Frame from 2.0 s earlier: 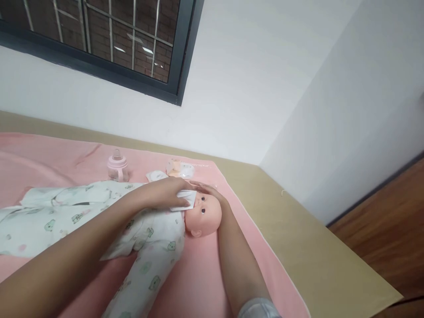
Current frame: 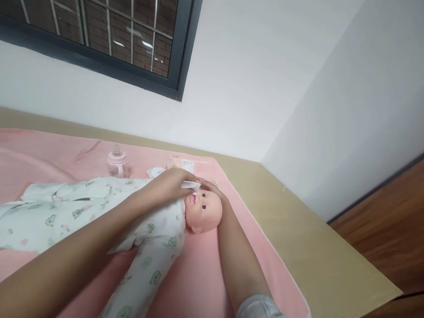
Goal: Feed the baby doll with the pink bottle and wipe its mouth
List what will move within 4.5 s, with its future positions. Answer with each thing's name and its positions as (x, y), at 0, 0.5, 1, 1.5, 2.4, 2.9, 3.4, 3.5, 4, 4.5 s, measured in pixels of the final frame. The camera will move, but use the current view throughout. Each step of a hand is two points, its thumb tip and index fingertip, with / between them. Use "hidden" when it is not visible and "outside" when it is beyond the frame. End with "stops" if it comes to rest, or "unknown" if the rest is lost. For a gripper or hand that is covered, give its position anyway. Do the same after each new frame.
white tissue: (191, 186) (193, 189) (190, 186) (188, 193) (187, 188) (191, 189) (190, 187) (187, 183) (181, 175) (190, 162)
left hand: (193, 191)/(194, 194) (193, 195)/(197, 197) (194, 190)/(192, 193) (189, 199)/(183, 200) (188, 192)/(186, 194) (193, 194)/(194, 198) (194, 192)/(194, 195) (191, 187)/(189, 189) (185, 180)/(186, 163) (157, 143)/(154, 137)

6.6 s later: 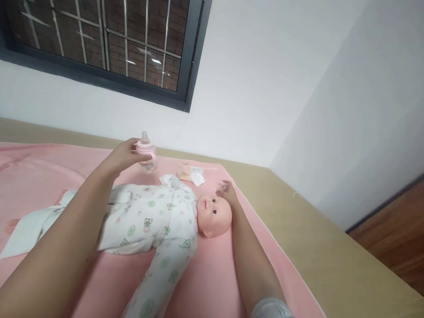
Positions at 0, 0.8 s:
pink baby bottle: (146, 154) (192, 175)
clear bottle cap: (223, 187) (211, 155)
left hand: (154, 156)/(149, 147) (197, 182)/(196, 155)
right hand: (217, 189)/(222, 181) (201, 161)/(209, 136)

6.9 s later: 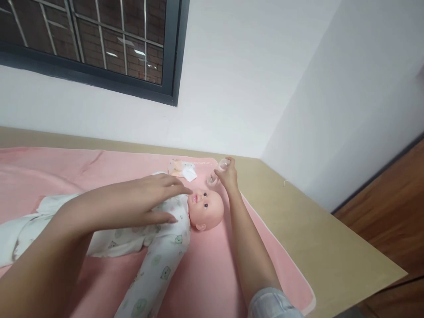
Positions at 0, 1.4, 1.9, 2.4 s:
pink baby bottle: (215, 176) (133, 159) (119, 169) hidden
clear bottle cap: (224, 163) (221, 164) (219, 182) (217, 182)
right hand: (216, 170)/(225, 160) (212, 168)/(221, 158) (214, 186)/(221, 176) (212, 182)/(223, 176)

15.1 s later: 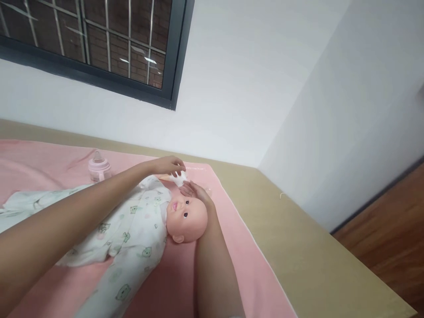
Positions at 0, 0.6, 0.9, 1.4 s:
white tissue: (180, 178) (177, 176) (176, 178) (168, 188)
left hand: (188, 172)/(185, 175) (176, 182)/(179, 169) (173, 186)/(172, 181) (169, 195)/(169, 190)

